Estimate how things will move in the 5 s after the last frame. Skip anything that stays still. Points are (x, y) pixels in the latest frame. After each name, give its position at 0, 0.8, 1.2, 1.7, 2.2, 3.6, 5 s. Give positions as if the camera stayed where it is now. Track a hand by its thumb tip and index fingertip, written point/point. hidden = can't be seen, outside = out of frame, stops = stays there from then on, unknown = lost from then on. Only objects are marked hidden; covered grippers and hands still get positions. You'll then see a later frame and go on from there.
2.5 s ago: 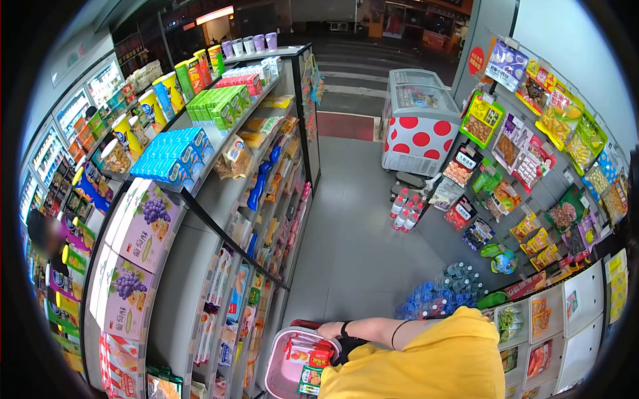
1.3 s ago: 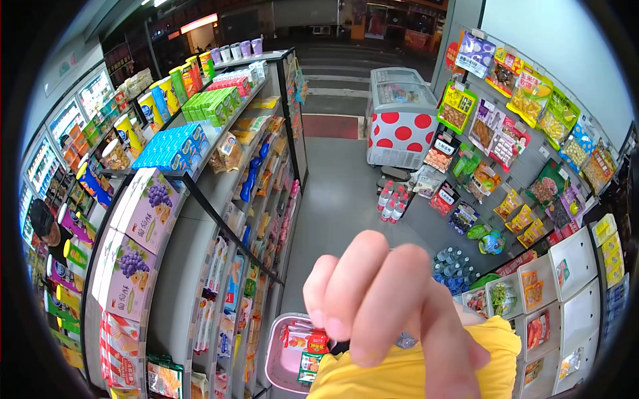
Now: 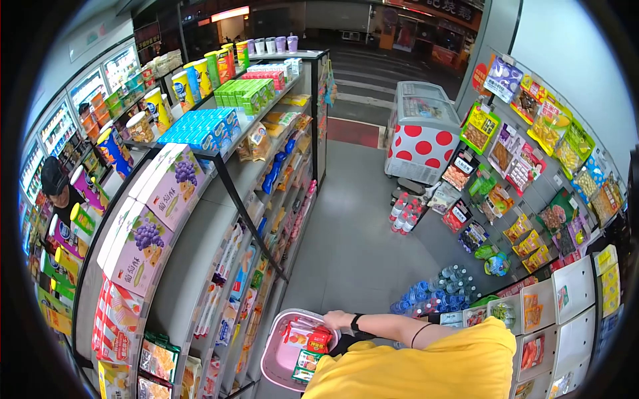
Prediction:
red and white snack pack: (307, 337) (307, 337) (307, 337) (307, 337) (307, 337) (298, 339) (291, 339)
left hand: (293, 389)/(290, 391) (288, 387)/(284, 384) (291, 386)/(284, 384) (294, 387)/(285, 385) (293, 386)/(283, 385) outside outside
right hand: (331, 326)/(330, 324) (345, 325)/(344, 321) (335, 331)/(329, 316) (332, 331)/(322, 316) (328, 330)/(321, 317) (306, 347)/(297, 345) (310, 365)/(294, 363)

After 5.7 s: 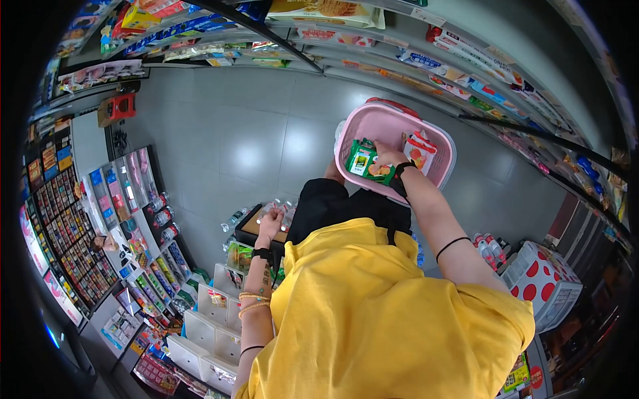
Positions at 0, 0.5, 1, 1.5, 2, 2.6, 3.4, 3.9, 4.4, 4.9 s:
green cracker pack: (371, 164) (371, 156) (366, 175) (374, 171) (397, 184) (427, 190) (432, 205) (431, 213) (435, 209) (435, 208)
left hand: (282, 212)/(281, 213) (287, 197)/(284, 196) (349, 185)/(347, 156) (354, 175)/(360, 158) (377, 187)/(372, 170) (310, 206)/(302, 201) (310, 204)/(307, 202) (303, 203)/(300, 201) (317, 207)/(313, 205) (328, 220)/(326, 219)
right hand: (377, 170)/(375, 146) (377, 163)/(377, 138) (371, 192)/(372, 153) (408, 203)/(419, 159) (414, 202)/(420, 182) (437, 204)/(440, 191) (435, 220)/(445, 208) (433, 227)/(441, 217) (441, 224)/(445, 212) (448, 222)/(447, 208)

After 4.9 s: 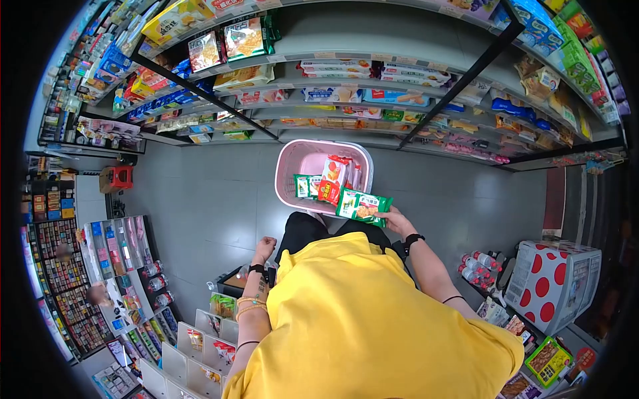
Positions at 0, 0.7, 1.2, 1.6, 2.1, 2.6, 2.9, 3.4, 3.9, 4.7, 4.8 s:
green cracker pack: (362, 206) (344, 74) (338, 24) (333, 20) stops
left hand: (275, 240)/(274, 240) (267, 247)/(268, 249) (273, 270)/(275, 272) (272, 263)/(274, 265) (275, 265)/(277, 267) (272, 254)/(272, 255) (266, 243)/(267, 244) (269, 256)/(269, 258) (264, 250)/(266, 253) (289, 287)/(290, 289) (288, 289)/(290, 290)
right hand: (375, 214)/(375, 205) (365, 86)/(363, 74) (348, 24)/(353, 24) (340, 18)/(361, 9) (340, 24)/(350, 9) (207, 205)/(214, 199) (212, 331)/(222, 323) (201, 240)/(184, 229) (345, 197)/(350, 197) (308, 187)/(307, 172) (308, 188)/(307, 174)

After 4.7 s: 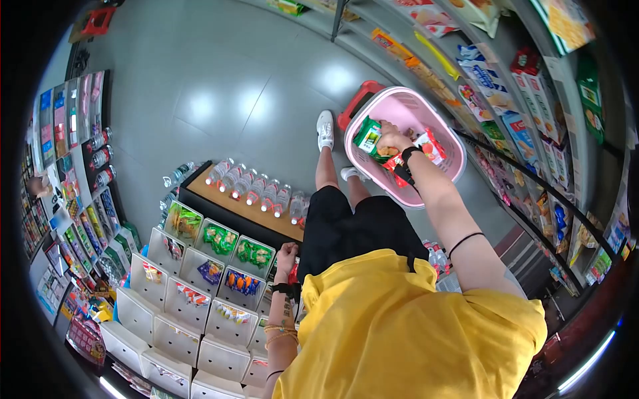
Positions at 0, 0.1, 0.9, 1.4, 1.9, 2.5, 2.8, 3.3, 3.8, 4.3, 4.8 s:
green cracker pack: (373, 140) (374, 140) (379, 145) (395, 146) (461, 257) (504, 259) (492, 243) (475, 253) (454, 257) (600, 202) (606, 136)
green cracker pack: hidden hidden hidden (381, 154) (440, 254) (437, 242) (410, 234) (396, 218) (402, 216) (409, 221) (415, 257)
left hand: (296, 246)/(295, 245) (295, 247)/(294, 247) (283, 224)/(281, 222) (314, 193)/(308, 179) (425, 273)/(464, 210) (426, 258)/(429, 208) (395, 255)/(383, 213) (378, 239)/(366, 194) (385, 229)/(387, 183) (391, 241)/(378, 196) (404, 280)/(382, 250)
right hand: (380, 147)/(382, 122) (379, 146)/(378, 121) (386, 155)/(385, 131) (402, 168)/(403, 140) (458, 269)/(472, 239) (510, 258)/(511, 229) (502, 241)/(491, 227) (466, 277)/(483, 232) (455, 268)/(467, 255) (593, 222)/(597, 204) (618, 155)/(614, 140)

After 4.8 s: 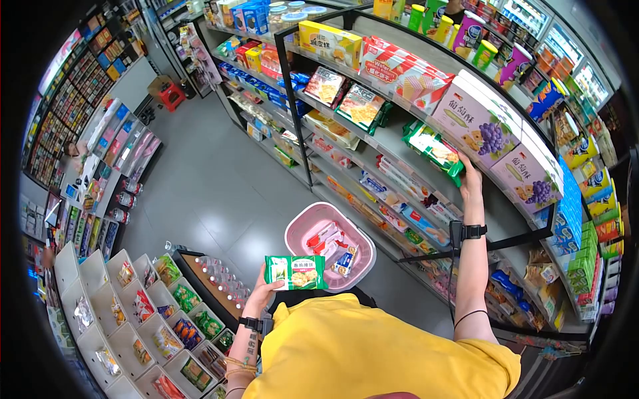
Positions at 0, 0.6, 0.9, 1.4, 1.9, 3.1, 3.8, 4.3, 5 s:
green cracker pack: (435, 151) (435, 140) stops
green cracker pack: (296, 272) (292, 257) (292, 254) (292, 253) (290, 253) (269, 255) (275, 251) (302, 252) (320, 240)
left hand: (283, 283)/(273, 261) (279, 269)/(271, 248) (280, 266)/(271, 245) (279, 263)/(271, 243) (276, 263)/(270, 244) (255, 267)/(250, 249) (259, 263)/(256, 243) (282, 256)/(287, 229) (275, 226)/(284, 224)
right hand: (463, 154)/(461, 151) (469, 142)/(468, 139) (463, 149)/(465, 146) (444, 154)/(456, 146) (437, 158)/(463, 150) (430, 155)/(444, 155) (436, 163)/(464, 164) (327, 266)/(331, 254) (340, 251)/(343, 238)

